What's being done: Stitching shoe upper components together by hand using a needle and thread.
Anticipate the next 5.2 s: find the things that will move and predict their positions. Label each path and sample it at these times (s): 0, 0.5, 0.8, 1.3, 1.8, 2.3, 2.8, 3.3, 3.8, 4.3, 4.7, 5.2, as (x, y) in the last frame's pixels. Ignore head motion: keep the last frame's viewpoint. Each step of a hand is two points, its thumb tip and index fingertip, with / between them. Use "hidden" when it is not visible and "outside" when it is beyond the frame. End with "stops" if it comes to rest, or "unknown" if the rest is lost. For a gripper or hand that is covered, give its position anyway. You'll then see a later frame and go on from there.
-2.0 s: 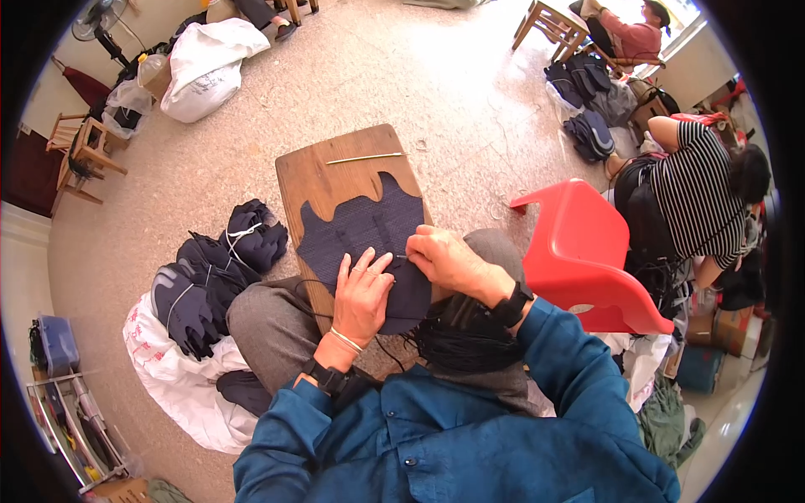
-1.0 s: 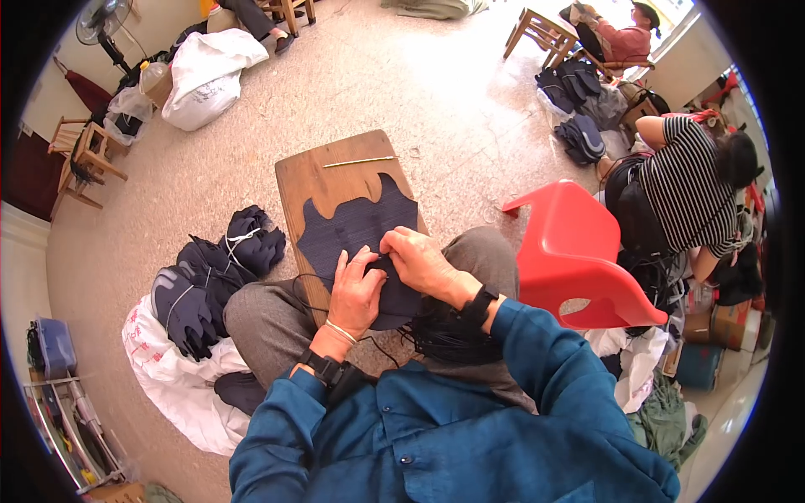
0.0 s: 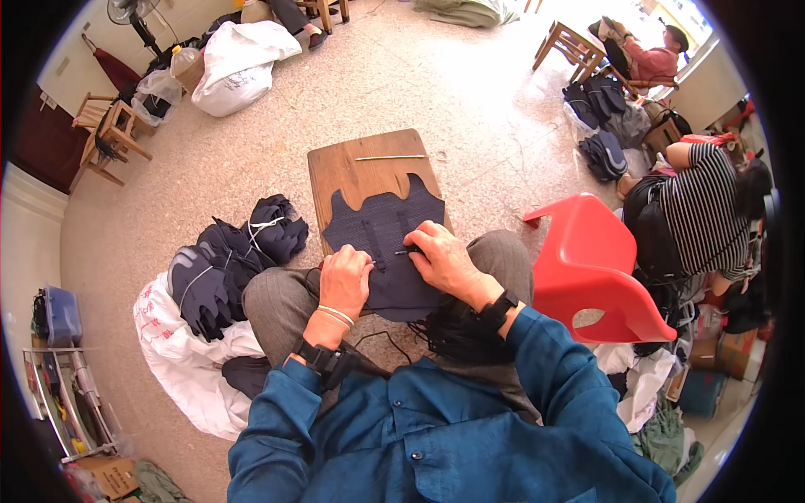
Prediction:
black shoelace: (398, 253) (381, 257) (384, 254) (392, 253) (407, 257) (412, 260) (410, 259) (412, 261) (407, 259) (360, 259) (400, 261) (401, 264)
left hand: (371, 265)/(367, 263) (371, 267)/(372, 264) (374, 261)/(378, 253) (375, 263)/(371, 259) (401, 263)/(399, 257) (403, 260)/(402, 256) (400, 261)/(398, 254) (397, 258)/(398, 254) (394, 264)/(398, 251) (411, 261)/(411, 251) (389, 267)/(389, 261) (395, 266)/(390, 263)
right hand: (415, 253)/(411, 241) (402, 273)/(393, 254) (399, 274)/(389, 251) (418, 252)/(409, 244) (423, 255)/(415, 244) (433, 255)/(424, 244) (426, 260)/(419, 251) (426, 260)/(420, 250) (422, 254)/(417, 249) (423, 256)/(419, 246) (421, 256)/(417, 247) (422, 262)/(422, 261)

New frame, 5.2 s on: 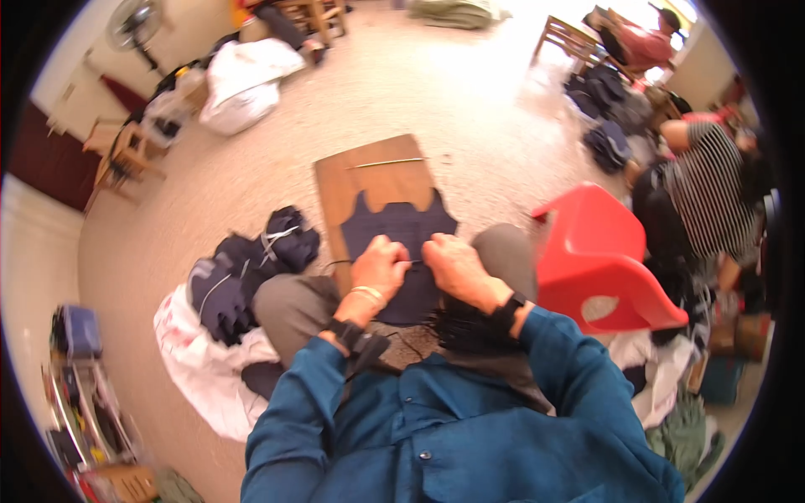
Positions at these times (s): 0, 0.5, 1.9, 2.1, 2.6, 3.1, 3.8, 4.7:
navy fabric shoe upper: (401, 249) (420, 247) (416, 251) (416, 251) (415, 252) (416, 255) stops
black shoelace: (414, 262) (377, 261) (426, 263) (426, 261) (426, 263) (412, 259) (423, 260) (416, 259)
left hand: (408, 263)/(404, 261) (423, 264)/(424, 260) (416, 264)/(419, 261) (419, 263)/(423, 259) (413, 262)/(413, 259) (381, 273)/(378, 271) (393, 263)/(391, 264) (393, 262)/(391, 264)
right hand: (434, 259)/(434, 258) (444, 258)/(443, 254) (442, 254)/(440, 257) (442, 256)/(439, 258) (441, 256)/(438, 258) (442, 270)/(444, 261) (453, 308)/(461, 299) (445, 265)/(437, 259)

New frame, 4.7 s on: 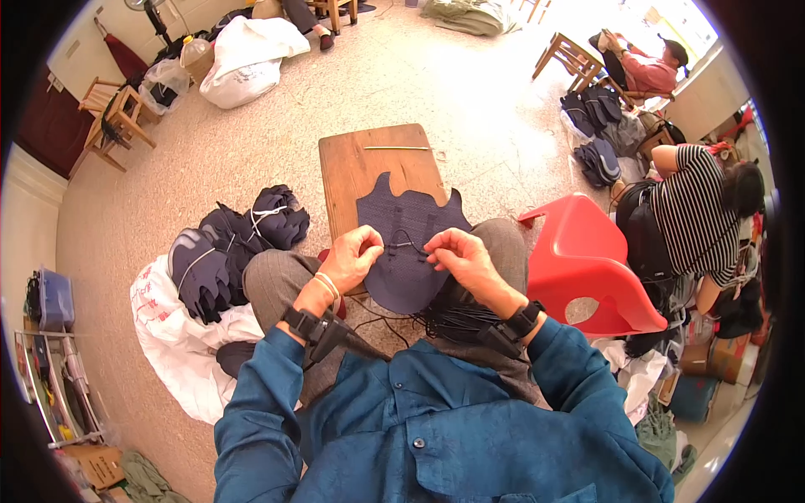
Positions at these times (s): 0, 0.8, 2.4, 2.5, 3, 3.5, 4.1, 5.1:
black shoelace: (405, 244) (398, 251) (386, 251) (387, 250) (399, 247) stops
left hand: (381, 246)/(379, 248) (396, 262)/(394, 248) (369, 265)/(361, 256) (365, 295)/(368, 288) (373, 209)/(383, 210) (379, 253)/(373, 244) stops
right hand: (434, 252)/(427, 245) (405, 260)/(403, 252) (422, 245)/(419, 242) (419, 244)/(416, 241) (420, 244)/(414, 244) (406, 248)/(406, 234) (406, 250)/(408, 243) (410, 253)/(412, 251)

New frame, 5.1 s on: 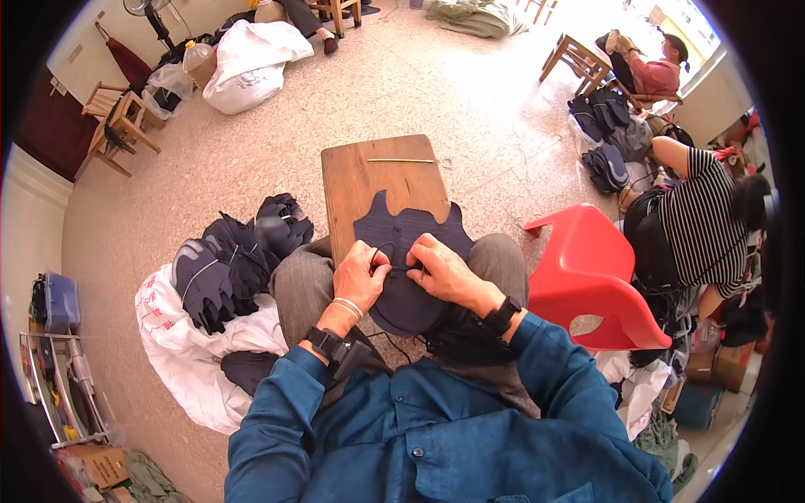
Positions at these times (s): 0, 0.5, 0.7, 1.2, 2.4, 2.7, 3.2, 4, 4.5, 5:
black shoelace: (399, 268) (408, 261) (415, 259) (426, 250) (423, 229) (422, 227) (430, 227) (453, 253) (413, 252) (370, 217)
left hand: (389, 265)/(381, 266) (386, 268)/(382, 263) (385, 267)/(384, 263) (418, 259)/(419, 242) (422, 240)/(422, 254) (422, 241)/(421, 260) (414, 295)/(393, 238) (402, 321)/(401, 315) (416, 323)/(428, 281) (413, 323)/(427, 282)
right hand: (415, 270)/(417, 268) (425, 254)/(422, 256) (450, 241)/(442, 243) (443, 244)/(440, 248) (425, 228)/(412, 229) (421, 230)/(409, 230) (431, 225)/(421, 231) (465, 205)/(452, 209) (415, 229)/(405, 238) (324, 166)/(323, 177)

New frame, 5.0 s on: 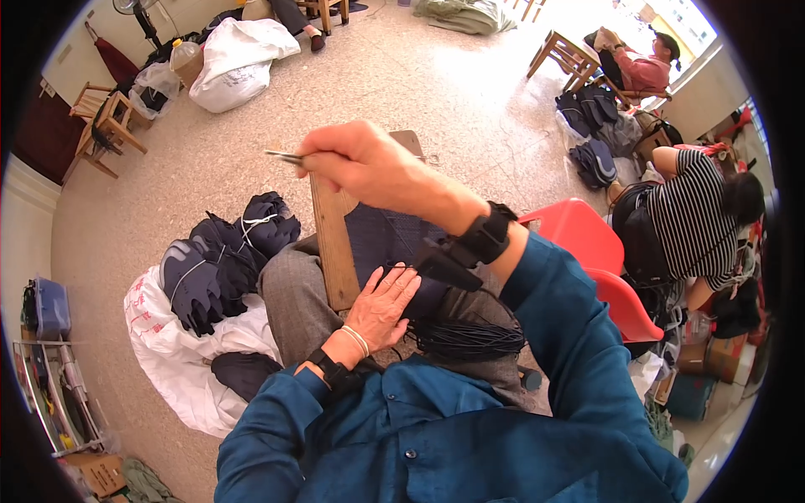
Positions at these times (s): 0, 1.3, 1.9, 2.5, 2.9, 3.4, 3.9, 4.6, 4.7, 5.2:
navy fabric shoe upper: (398, 251) (406, 251) (410, 254) (411, 259) (418, 259) (438, 259) stops
black shoelace: (358, 214) (418, 235) (406, 234) (424, 209) (428, 199) (417, 201) (430, 201) (415, 212) (415, 211) (419, 206)
left hand: (404, 321)/(416, 279) (407, 262)/(399, 258) (393, 261)/(387, 258) (430, 207)/(436, 218) (432, 187)/(441, 185) (425, 179)/(426, 172) (400, 207)/(408, 195) (419, 220)/(421, 216) (420, 220)/(422, 217) (429, 201)/(433, 196)
right hand: (313, 163)/(311, 174) (433, 256)/(426, 246) (432, 255)/(426, 248) (415, 273)/(411, 253) (415, 274)/(410, 255) (403, 248)/(404, 231) (427, 198)/(414, 194) (426, 229)/(418, 218) (413, 243)/(409, 237) (418, 228)/(414, 221)

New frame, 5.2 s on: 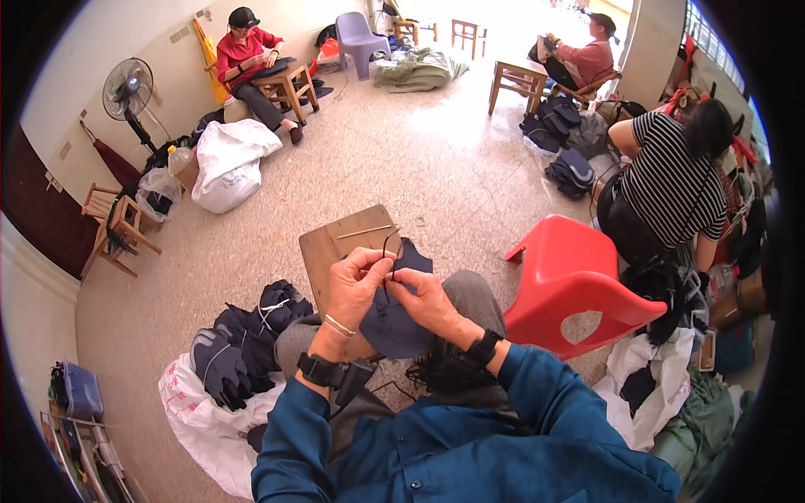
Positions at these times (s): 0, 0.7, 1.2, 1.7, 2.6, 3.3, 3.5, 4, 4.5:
navy fabric shoe upper: (392, 298) (392, 298) (394, 296) (391, 297) (387, 316) stops
black shoelace: (385, 267) (384, 255) (374, 273) (372, 268) (369, 280) (375, 294) (386, 297) (391, 297) (381, 291)
left hand: (389, 261)/(392, 255) (384, 258)/(387, 250) (371, 253)/(377, 247) (366, 246)/(369, 238) (354, 255)/(362, 246) (376, 280)/(377, 269) (383, 282)/(385, 270) (388, 279)/(391, 267) (356, 267)/(358, 264)
right hand: (389, 284)/(387, 280) (382, 270)/(378, 268) (391, 307)/(389, 286) (405, 317)/(404, 298) (404, 336)/(400, 317) (411, 306)/(402, 302) (399, 302)/(394, 300) (396, 307)/(396, 308) (395, 315)/(397, 313)

